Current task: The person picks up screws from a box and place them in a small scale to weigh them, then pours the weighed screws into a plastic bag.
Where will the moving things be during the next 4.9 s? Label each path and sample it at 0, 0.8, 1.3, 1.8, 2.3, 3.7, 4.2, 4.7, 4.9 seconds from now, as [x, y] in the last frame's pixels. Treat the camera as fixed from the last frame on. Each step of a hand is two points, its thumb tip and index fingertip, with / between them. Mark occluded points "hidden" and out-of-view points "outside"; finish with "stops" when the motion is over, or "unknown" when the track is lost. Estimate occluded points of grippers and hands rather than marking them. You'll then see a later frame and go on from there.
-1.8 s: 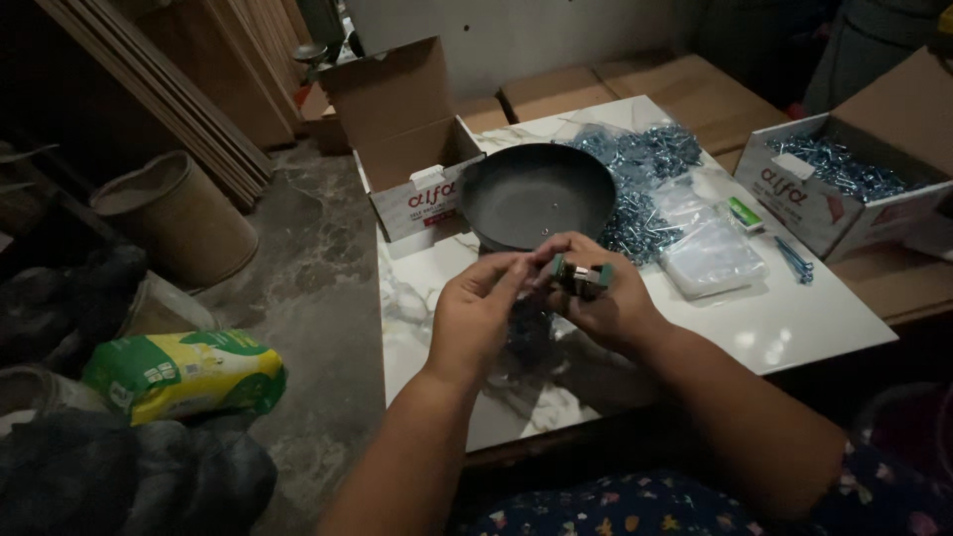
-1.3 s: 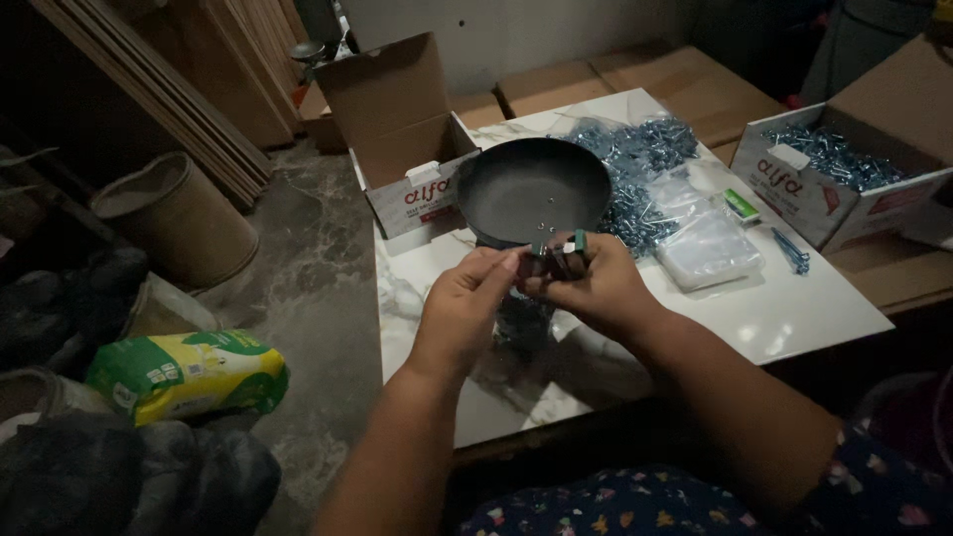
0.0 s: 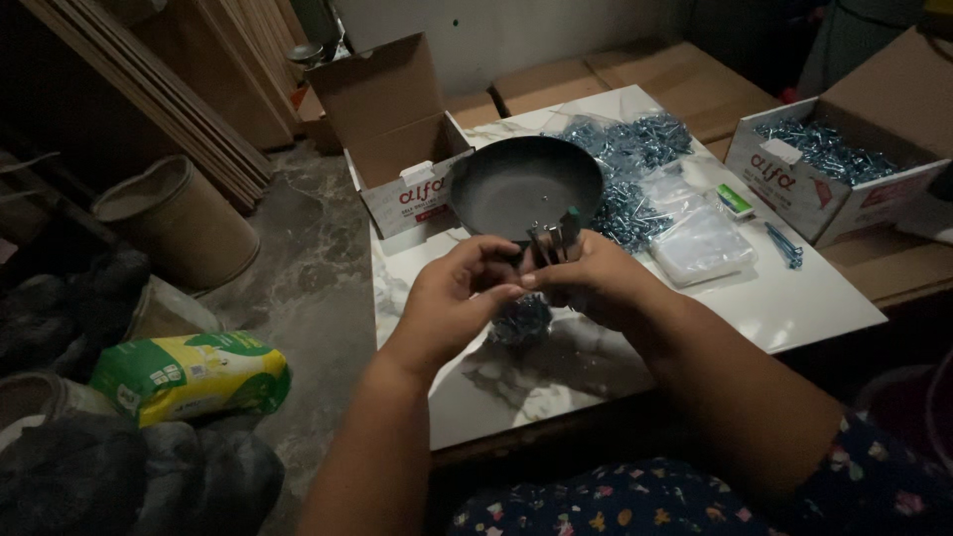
green and metal stapler: [554, 241] [548, 254] [549, 246] [549, 266] [546, 260] [548, 300] [540, 264] [548, 274] [552, 269]
left hand: [521, 292]/[519, 254] [512, 287]/[511, 267] [500, 277]/[511, 271] [496, 288]/[509, 272] [492, 287]/[510, 284] [500, 293]/[509, 282] [499, 291]/[506, 283] [505, 287]/[509, 279] [506, 285]/[509, 277]
right hand: [521, 284]/[530, 277] [523, 280]/[534, 282] [535, 280]/[525, 271] [544, 284]/[536, 279] [539, 290]/[532, 284] [534, 302]/[536, 293] [533, 284]/[525, 271] [540, 282]/[532, 274] [545, 288]/[536, 274]

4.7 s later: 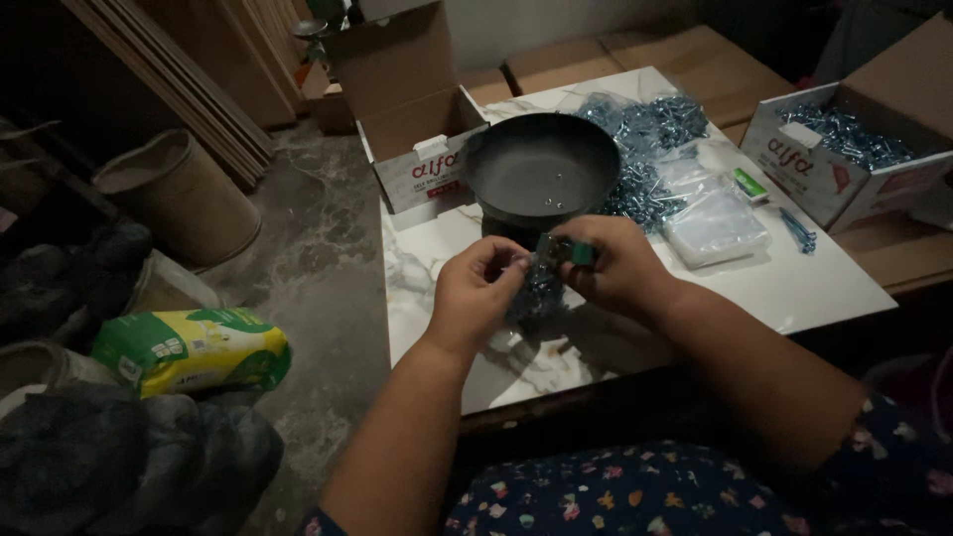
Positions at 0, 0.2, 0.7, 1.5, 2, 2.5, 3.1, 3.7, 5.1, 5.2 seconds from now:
green and metal stapler: [567, 252] [570, 247] [564, 241] hidden hidden hidden hidden [667, 259] [635, 277] [636, 277]
small clear bag of screws: [536, 290] [537, 290] [542, 294] [540, 297] [538, 297] [543, 300] [536, 298] [457, 214] [456, 140] [458, 135]
left hand: [523, 263]/[527, 256] [524, 261]/[526, 254] [523, 263]/[528, 257] [525, 270]/[529, 260] [528, 271]/[530, 244] [539, 282]/[540, 255] [544, 284]/[530, 249] [473, 213]/[429, 198] [446, 115]/[417, 136] [456, 129]/[429, 146]
right hand: [559, 259]/[551, 251] [563, 266]/[554, 252] [573, 264]/[579, 222] [548, 265]/[556, 257] [535, 269]/[551, 264] [542, 268]/[549, 254] [545, 255]/[550, 246] [656, 276]/[667, 249] [627, 299]/[633, 264] [627, 298]/[633, 264]

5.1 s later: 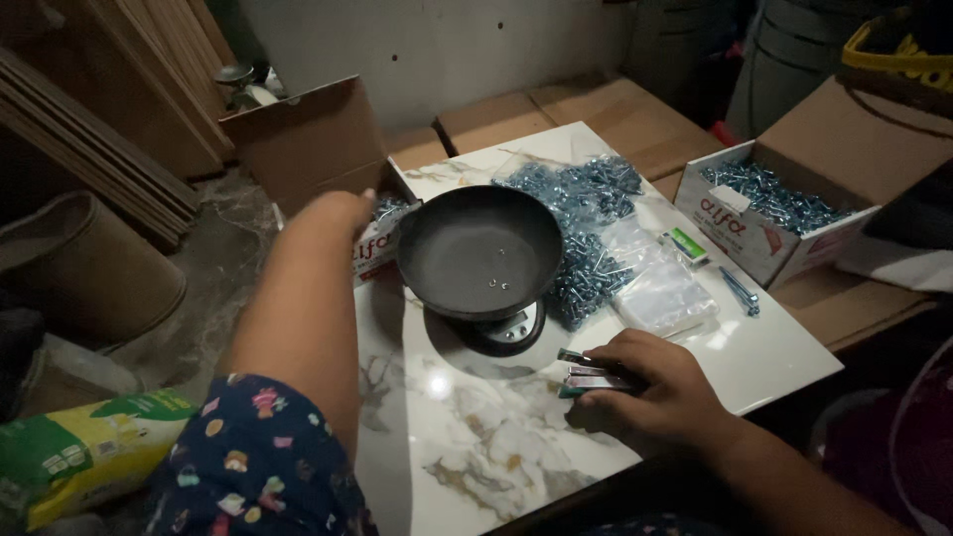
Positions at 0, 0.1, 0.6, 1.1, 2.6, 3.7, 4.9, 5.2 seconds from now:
green and metal stapler: [590, 375] [591, 375] [677, 273] [657, 238] [625, 368] stops
small clear bag of screws: [587, 280] [587, 280] [587, 280] [587, 280] [471, 378] [466, 398] [489, 391] [488, 395]
left hand: [373, 189]/[344, 211] [385, 204]/[359, 221] [366, 190]/[354, 190] [457, 484]/[457, 457] [492, 413]/[471, 370] [420, 402]/[406, 398] [468, 346]/[468, 337] [459, 359]/[456, 338]
right hand: [584, 403]/[586, 358] [585, 401]/[586, 357] [639, 311]/[653, 270] [650, 267]/[642, 257] [496, 432]/[470, 391] [501, 387]/[502, 379] [494, 395]/[485, 384] [501, 386]/[483, 372]

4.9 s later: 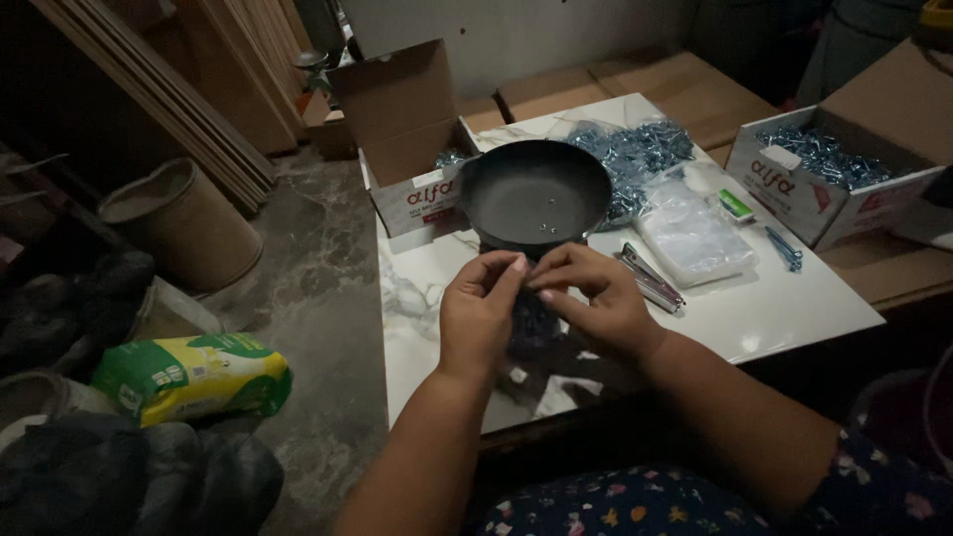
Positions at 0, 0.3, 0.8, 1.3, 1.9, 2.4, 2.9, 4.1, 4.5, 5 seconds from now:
green and metal stapler: [651, 278] [651, 278] [651, 278] [651, 278] [651, 278] [651, 278] [651, 278] [581, 263] hidden hidden
small clear bag of screws: [533, 319] [533, 319] [541, 320] [537, 318] [535, 321] [532, 324] [536, 331] [543, 324] [546, 330] [544, 337]
left hand: [519, 261]/[519, 255] [512, 263]/[509, 248] [534, 296]/[536, 283] [537, 292]/[537, 269] [519, 285]/[535, 281] [522, 289]/[528, 280] [519, 292]/[529, 286] [524, 298]/[530, 297] stops
right hand: [539, 294]/[532, 285] [546, 289]/[531, 273] [550, 285]/[529, 275] [541, 289]/[540, 263] [555, 284]/[540, 284] [545, 293]/[534, 277] [546, 296]/[541, 289] [606, 280]/[592, 248] [548, 291]/[571, 281] [529, 308]/[545, 295]

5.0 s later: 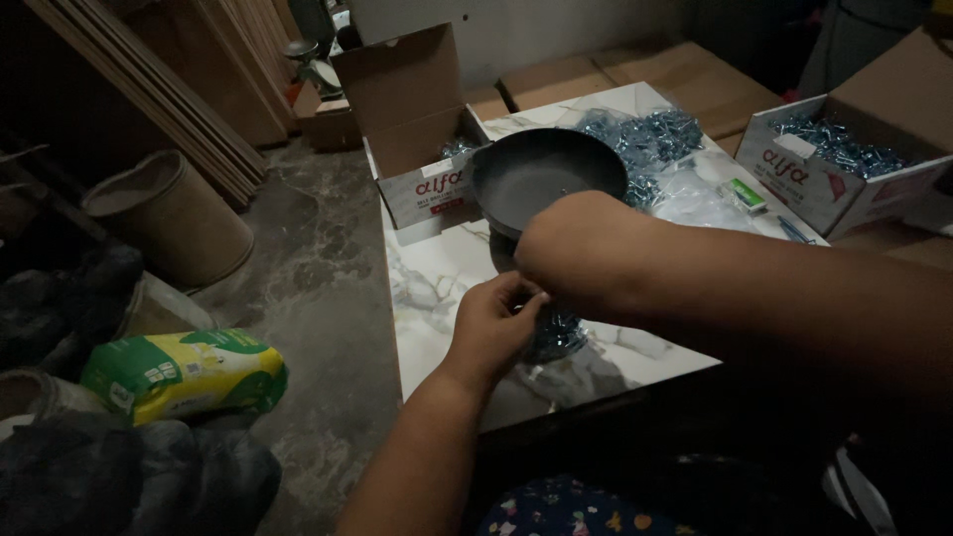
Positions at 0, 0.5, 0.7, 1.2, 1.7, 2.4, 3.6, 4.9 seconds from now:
green and metal stapler: hidden hidden hidden hidden [577, 274] hidden hidden [630, 277]
small clear bag of screws: [554, 328] [556, 330] [555, 329] [555, 324] [556, 323] [555, 325] [550, 324] [529, 289]
left hand: [539, 295]/[539, 293] [547, 295]/[544, 273] [544, 298]/[543, 277] [562, 318]/[556, 301] [544, 298]/[547, 291] [540, 300]/[541, 289] [557, 296]/[537, 296] [560, 306]/[532, 276]
right hand: [546, 298]/[562, 285] [551, 301]/[556, 287] [538, 292]/[554, 282] [534, 275]/[564, 281] [599, 279]/[593, 253] [568, 297]/[590, 286] [528, 287]/[543, 273] [625, 299]/[620, 273]

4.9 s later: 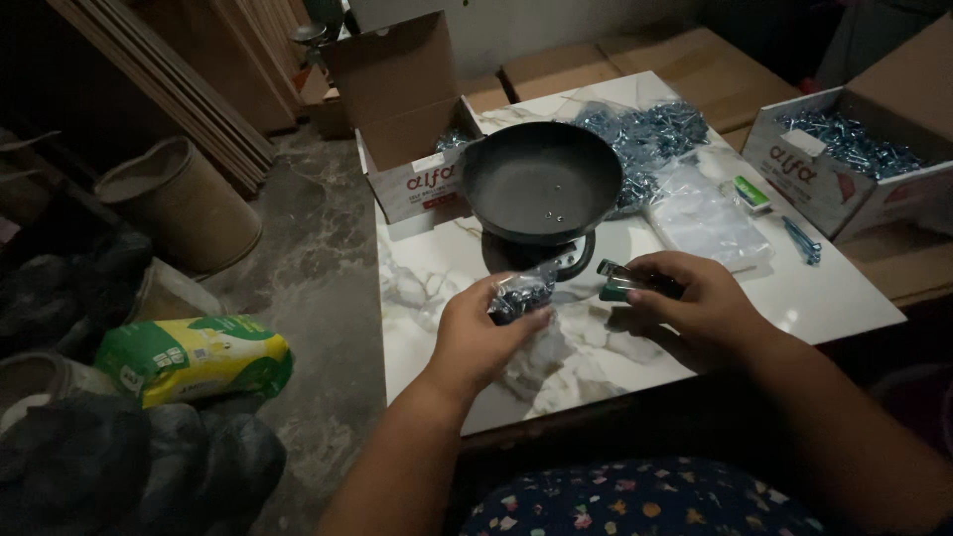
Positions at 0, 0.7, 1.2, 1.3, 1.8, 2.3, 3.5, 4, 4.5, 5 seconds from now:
green and metal stapler: [628, 283] [628, 290] [620, 285] [619, 279] [631, 257] [640, 244] [660, 289] [660, 289] [660, 289] hidden
small clear bag of screws: [521, 295] [503, 287] [393, 108] [404, 119] [411, 134] [420, 152] stops
small clear bag of screws: [637, 189] [637, 189] [637, 189] [637, 189] [637, 189] [637, 189] [559, 296] [520, 305] [529, 300] [528, 307]
left hand: [553, 314]/[526, 280] [540, 313]/[511, 292] [406, 116]/[369, 95] [397, 125]/[370, 95] [411, 121]/[410, 126] [531, 319]/[524, 305] [595, 346]/[553, 293] [551, 326]/[540, 278] [499, 261]/[507, 265] [495, 266]/[511, 263]
right hand: [622, 307]/[618, 279] [631, 304]/[627, 275] [630, 308]/[622, 286] [631, 309]/[619, 283] [640, 291]/[625, 274] [628, 276]/[646, 266] [584, 235]/[563, 231] [556, 306]/[551, 290] [554, 281]/[555, 268] [541, 282]/[551, 265]

